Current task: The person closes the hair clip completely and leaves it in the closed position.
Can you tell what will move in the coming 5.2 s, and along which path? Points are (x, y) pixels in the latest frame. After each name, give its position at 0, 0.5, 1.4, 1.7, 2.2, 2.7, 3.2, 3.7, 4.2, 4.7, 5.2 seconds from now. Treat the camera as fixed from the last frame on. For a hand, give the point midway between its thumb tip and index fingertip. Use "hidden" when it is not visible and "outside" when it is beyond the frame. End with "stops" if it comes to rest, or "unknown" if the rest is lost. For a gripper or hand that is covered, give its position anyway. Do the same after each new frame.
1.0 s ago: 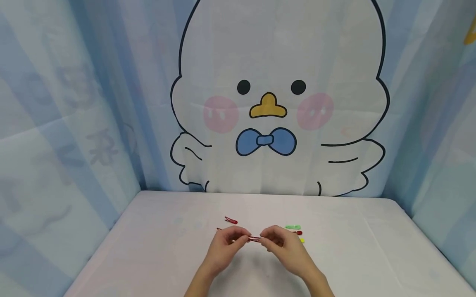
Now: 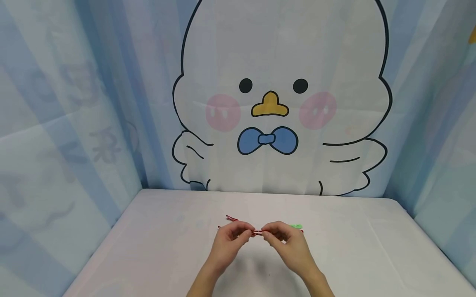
red snap hair clip: (258, 233) (261, 231) (259, 234) (259, 235) (260, 235) (261, 234) (262, 232) (271, 230) (281, 229) (284, 229) (295, 235)
left hand: (254, 228) (257, 230) (256, 231) (255, 232) (256, 234) (256, 232) (256, 231) (242, 225) (228, 222) (224, 222) (221, 222)
right hand: (264, 231) (265, 229) (263, 232) (264, 234) (264, 235) (265, 235) (268, 233) (277, 231) (286, 230) (289, 231) (300, 235)

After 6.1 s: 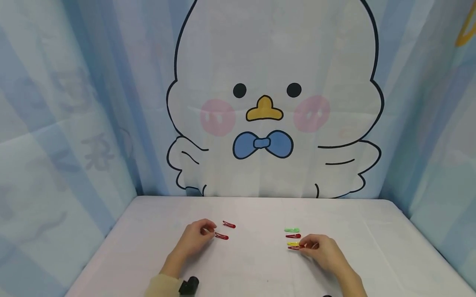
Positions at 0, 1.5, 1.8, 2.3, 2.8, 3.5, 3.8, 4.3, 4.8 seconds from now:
red snap hair clip: (221, 236) (222, 235) (222, 235) (223, 233) (222, 230) (227, 228) (230, 229) (237, 229) (242, 231)
left hand: (217, 230) (219, 233) (219, 232) (219, 229) (219, 227) (223, 226) (226, 226) (231, 226) (236, 228)
right hand: (301, 247) (301, 249) (302, 248) (302, 243) (298, 237) (289, 233) (285, 234) (281, 232) (275, 232)

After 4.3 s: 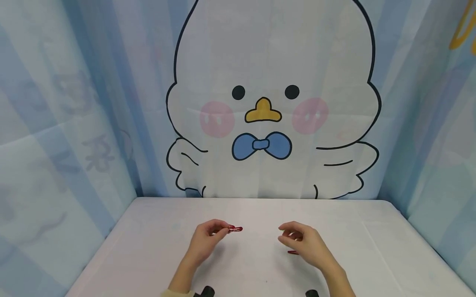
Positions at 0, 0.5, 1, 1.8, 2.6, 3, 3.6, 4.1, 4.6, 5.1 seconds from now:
red snap hair clip: (235, 229) (240, 232) (246, 235) (255, 237) (256, 241) stops
left hand: (230, 226) (235, 228) (241, 231) (249, 232) (253, 236) stops
right hand: (280, 233) (274, 233) (269, 233) (263, 236) (261, 239) stops

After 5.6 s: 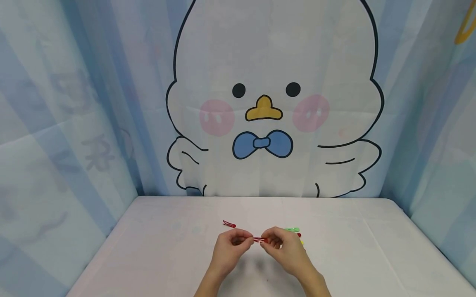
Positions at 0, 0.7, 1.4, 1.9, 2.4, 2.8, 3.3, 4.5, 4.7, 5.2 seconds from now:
red snap hair clip: (260, 239) (258, 239) (260, 239) (265, 239) (273, 240) (278, 241) (282, 243) (288, 249) (289, 252) (294, 256)
left hand: (254, 235) (255, 235) (245, 229) (234, 223) (227, 218) (224, 215) (225, 215) (227, 221) stops
right hand: (262, 240) (262, 240) (265, 241) (270, 241) (277, 241) (282, 241) (286, 243) (292, 249) (293, 251) (297, 254)

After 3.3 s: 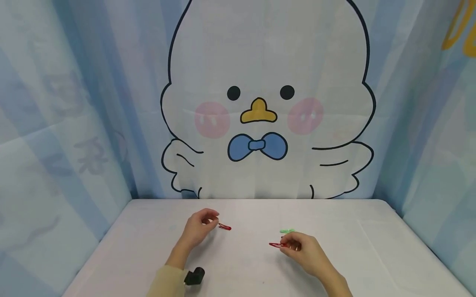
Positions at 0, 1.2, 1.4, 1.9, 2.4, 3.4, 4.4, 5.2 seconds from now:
red snap hair clip: (277, 245) (284, 251) (285, 254) (290, 258) (293, 260) (296, 262) stops
red snap hair clip: (225, 227) (226, 228) (226, 227) (225, 228) (225, 227) (227, 227) (235, 230) (243, 239)
left hand: (220, 217) (222, 223) (222, 225) (222, 225) (223, 223) (224, 223) (230, 226) (237, 234)
right hand: (281, 245) (287, 251) (288, 253) (292, 255) (297, 257) (295, 252) (281, 236) (267, 235)

